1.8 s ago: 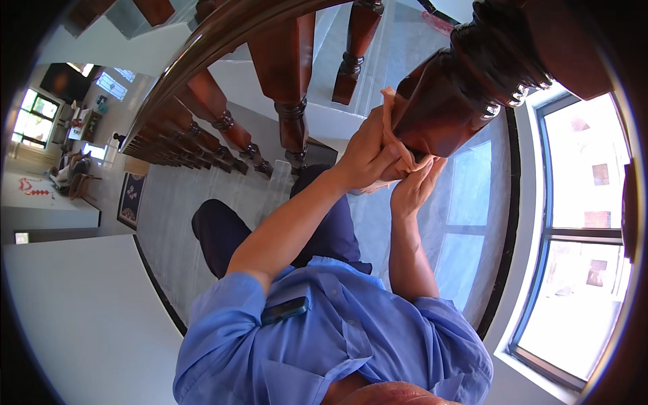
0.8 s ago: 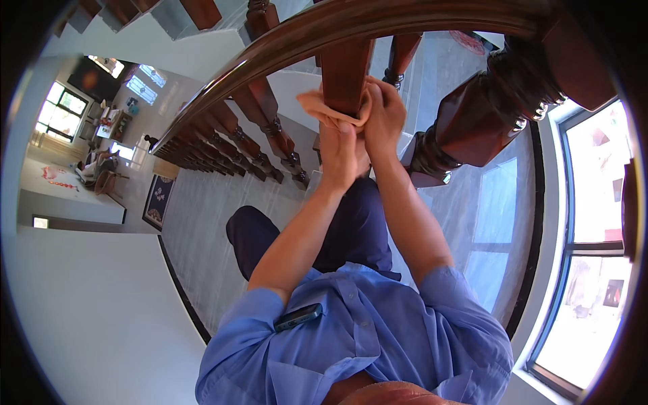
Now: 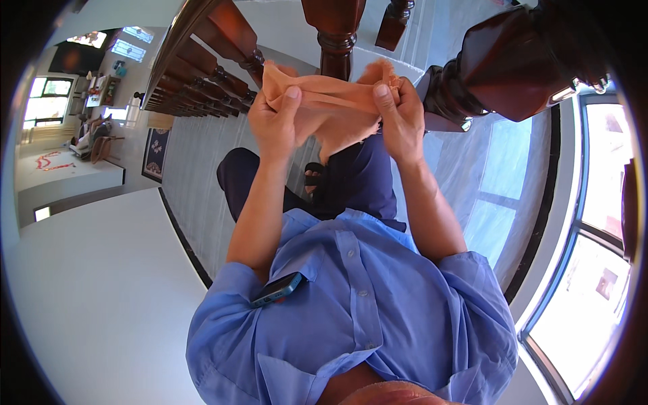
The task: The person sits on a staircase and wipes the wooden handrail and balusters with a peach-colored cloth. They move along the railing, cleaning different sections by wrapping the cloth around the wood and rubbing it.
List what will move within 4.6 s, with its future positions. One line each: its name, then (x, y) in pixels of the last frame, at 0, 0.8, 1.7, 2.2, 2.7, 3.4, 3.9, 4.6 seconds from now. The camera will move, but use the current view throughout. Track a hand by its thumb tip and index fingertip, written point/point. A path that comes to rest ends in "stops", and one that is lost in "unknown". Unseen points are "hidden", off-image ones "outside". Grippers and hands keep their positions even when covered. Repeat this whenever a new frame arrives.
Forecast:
peach-colored cloth: (334, 106) (565, 94) (450, 95) outside outside (220, 57) (212, 69) outside

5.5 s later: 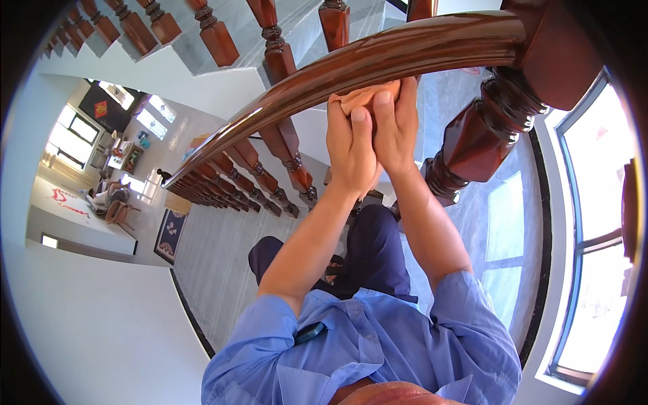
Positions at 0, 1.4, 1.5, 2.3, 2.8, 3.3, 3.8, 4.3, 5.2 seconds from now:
peach-colored cloth: (364, 98) (306, 182) (287, 151) (306, 170) (277, 173) (356, 65) (442, 51) (262, 74) (230, 112)
left hand: (360, 107)/(362, 79) (281, 173)/(285, 163) (263, 151)/(264, 140) (291, 166)/(296, 158) (254, 167)/(262, 165) (355, 17)/(360, 32) (483, 25)/(477, 20) (285, 70)/(291, 66) (232, 114)/(236, 113)
right hand: (381, 87)/(388, 64) (320, 175)/(329, 155) (306, 142)/(315, 124) (319, 156)/(310, 154) (295, 176)/(297, 183) (396, 73)/(416, 31) (418, 46)/outside (257, 108)/(246, 74) (225, 143)/(221, 115)

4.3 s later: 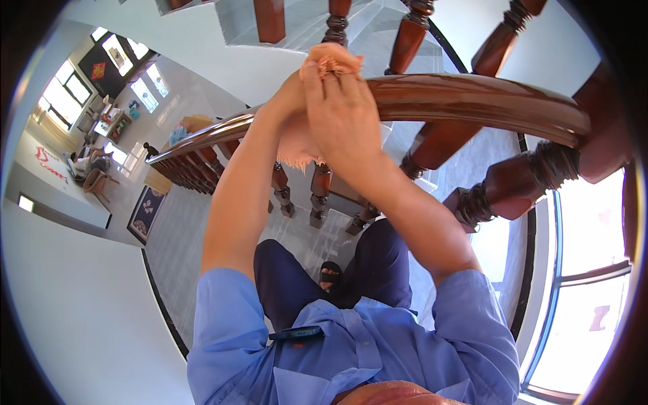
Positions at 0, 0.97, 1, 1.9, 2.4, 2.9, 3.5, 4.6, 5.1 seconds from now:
peach-colored cloth: (326, 66) (259, 98) (265, 95) (573, 141) (584, 136) (568, 168) (544, 182) (478, 214) (474, 216)
left hand: (348, 69)/(352, 67) (260, 100)/(261, 101) (265, 99)/(266, 99) (598, 93)/(597, 96) unknown
right hand: (315, 102)/(314, 61) (247, 131)/(249, 98) (251, 129)/(254, 95) (589, 128)/(610, 116) unknown

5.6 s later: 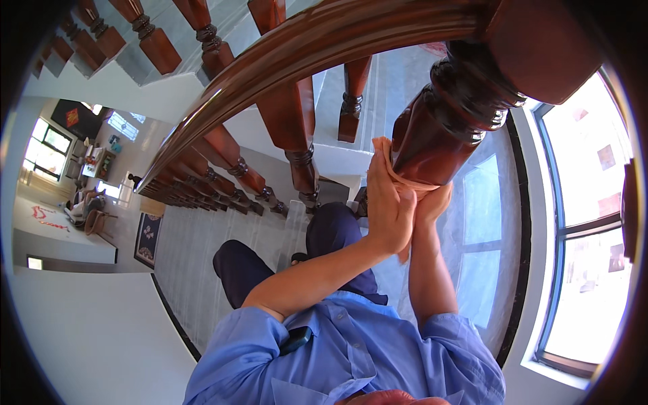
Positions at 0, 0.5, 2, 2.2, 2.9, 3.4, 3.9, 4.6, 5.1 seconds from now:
peach-colored cloth: (407, 184) (411, 192) (407, 186) (403, 184) (406, 206) (385, 211) (378, 214) (364, 219) (358, 110)
left hand: (412, 187)/(378, 142) (405, 182)/(388, 139) (416, 191)/(379, 145) (424, 191)/(379, 150) (393, 202)/(374, 166) (389, 219)/(362, 183) (360, 160)/(386, 162) (331, 192)/(330, 180) (323, 24)/(310, 22)
right hand: (441, 166)/(427, 152) (445, 166)/(429, 150) (438, 168)/(436, 162) (434, 146)/(429, 143) (432, 199)/(425, 188) (404, 183)/(403, 177) (396, 207)/(401, 199) (373, 221)/(383, 214) unknown

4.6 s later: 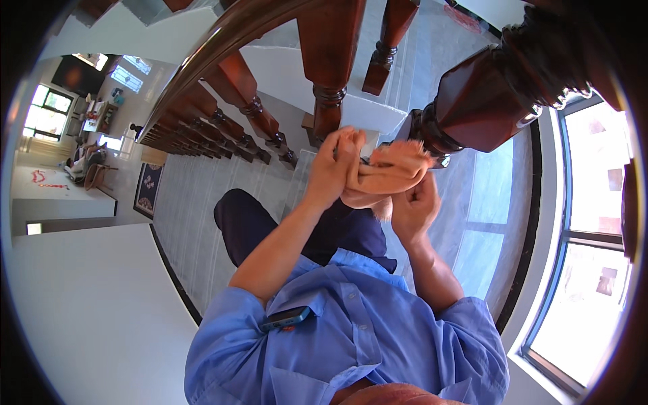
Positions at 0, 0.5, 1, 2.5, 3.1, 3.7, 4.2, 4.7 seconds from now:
peach-colored cloth: (385, 174) (430, 40) (450, 27) (241, 88) (420, 31) (213, 104) (267, 63) (441, 26)
left hand: (353, 141)/(351, 129) outside outside (195, 35)/(214, 35) outside (185, 50)/(200, 47) outside outside

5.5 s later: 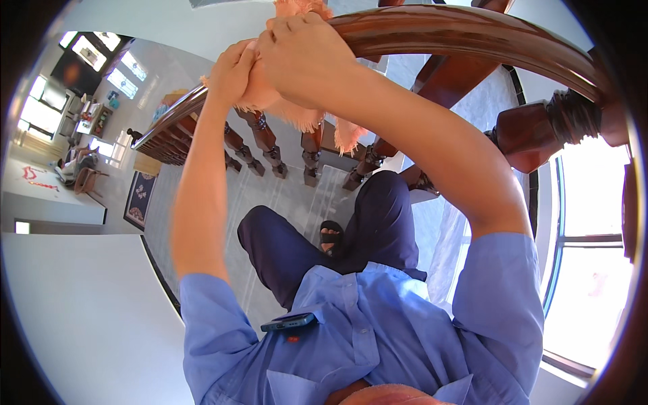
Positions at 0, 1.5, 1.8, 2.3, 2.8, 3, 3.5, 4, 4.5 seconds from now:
peach-colored cloth: (278, 99) (436, 84) (434, 77) (448, 73) (439, 78) (420, 105) (378, 118) (374, 132) (363, 150)
left hand: (254, 42)/(260, 42) (429, 97)/(416, 67) (447, 91)/(418, 48) (431, 55)/(416, 20) (431, 79)/(416, 43) (413, 91)/(401, 62) (365, 101)/(378, 98) (358, 122)/(366, 109) (358, 145)/(358, 135)
right hand: (287, 57)/(284, 42) (481, 58)/(457, 43) (469, 43)/(464, 44) (482, 66)/(480, 46) (470, 82)/(465, 48) (441, 103)/(430, 75) (404, 124)/(406, 97) (404, 126)/(389, 113) (382, 140)/(365, 139)

